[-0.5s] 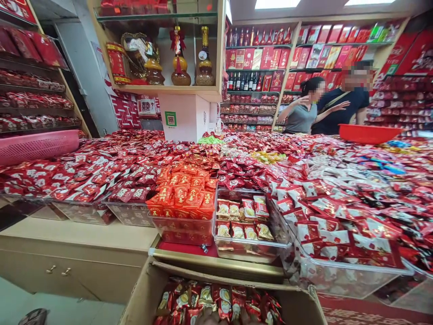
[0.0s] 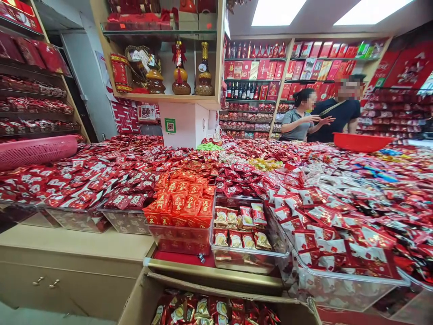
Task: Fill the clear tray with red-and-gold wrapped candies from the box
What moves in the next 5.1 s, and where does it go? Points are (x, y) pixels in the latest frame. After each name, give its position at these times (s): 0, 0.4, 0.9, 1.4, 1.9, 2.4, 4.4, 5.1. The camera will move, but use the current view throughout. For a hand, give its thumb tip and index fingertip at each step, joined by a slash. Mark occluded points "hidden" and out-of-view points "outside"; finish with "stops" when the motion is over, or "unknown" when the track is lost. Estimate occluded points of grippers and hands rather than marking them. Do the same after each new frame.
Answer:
red-and-gold wrapped candy: hidden hidden (227, 316) (228, 313) (235, 293) (242, 276) hidden hidden

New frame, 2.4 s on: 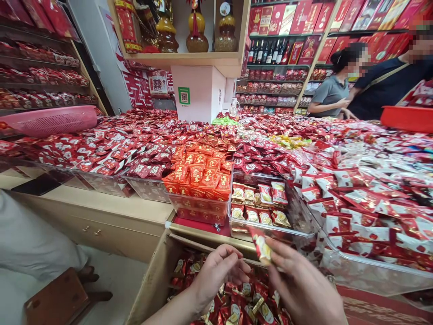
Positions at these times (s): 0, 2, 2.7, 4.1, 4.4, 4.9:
red-and-gold wrapped candy: hidden hidden (256, 282) (239, 211) stops
red-and-gold wrapped candy: hidden hidden (233, 298) (237, 303) (240, 296) (251, 301)
left hand: (238, 253)/(240, 258) (234, 287)/(236, 284) (251, 281)/(255, 286) (247, 302)/(245, 289) (246, 321)/(247, 292) outside/(253, 288)
right hand: (272, 268)/(268, 257) (249, 305)/(251, 305) (261, 281)/(260, 276) (235, 208)/(246, 205) (234, 214)/(244, 211) (239, 205)/(245, 210)

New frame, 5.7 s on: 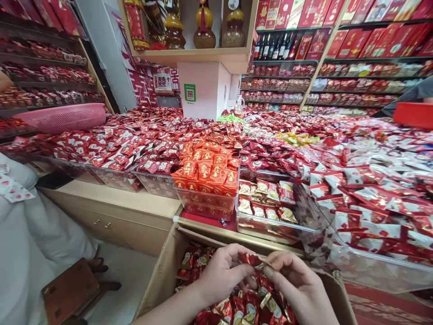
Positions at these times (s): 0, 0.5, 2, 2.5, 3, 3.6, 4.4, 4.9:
red-and-gold wrapped candy: hidden hidden hidden hidden (251, 273) (264, 261) (258, 205) (256, 186)
red-and-gold wrapped candy: hidden hidden hidden hidden hidden (245, 289) (244, 265) (244, 278)
left hand: (256, 264)/(255, 257) (247, 256)/(240, 229) unknown
right hand: (271, 269)/(275, 273) (266, 276)/(264, 276) unknown

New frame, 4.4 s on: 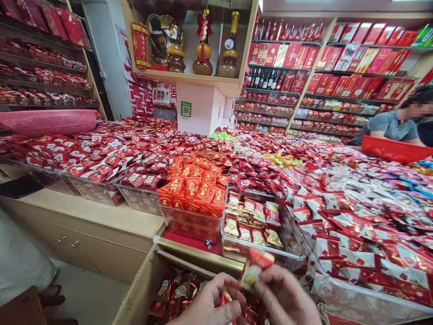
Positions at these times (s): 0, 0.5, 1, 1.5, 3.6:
red-and-gold wrapped candy: (246, 228) (245, 207) (244, 207) hidden hidden
red-and-gold wrapped candy: (227, 301) (227, 316) (228, 315) (227, 318) (226, 290)
left hand: (240, 307)/(239, 296) (243, 323)/(239, 311) outside/(241, 320) outside/(241, 324) (231, 292)/(230, 275)

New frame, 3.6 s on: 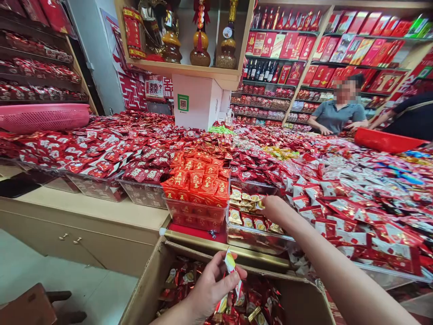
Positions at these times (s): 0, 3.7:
red-and-gold wrapped candy: (233, 273) (244, 267)
left hand: (238, 273)/(235, 260) (239, 251)/(248, 265)

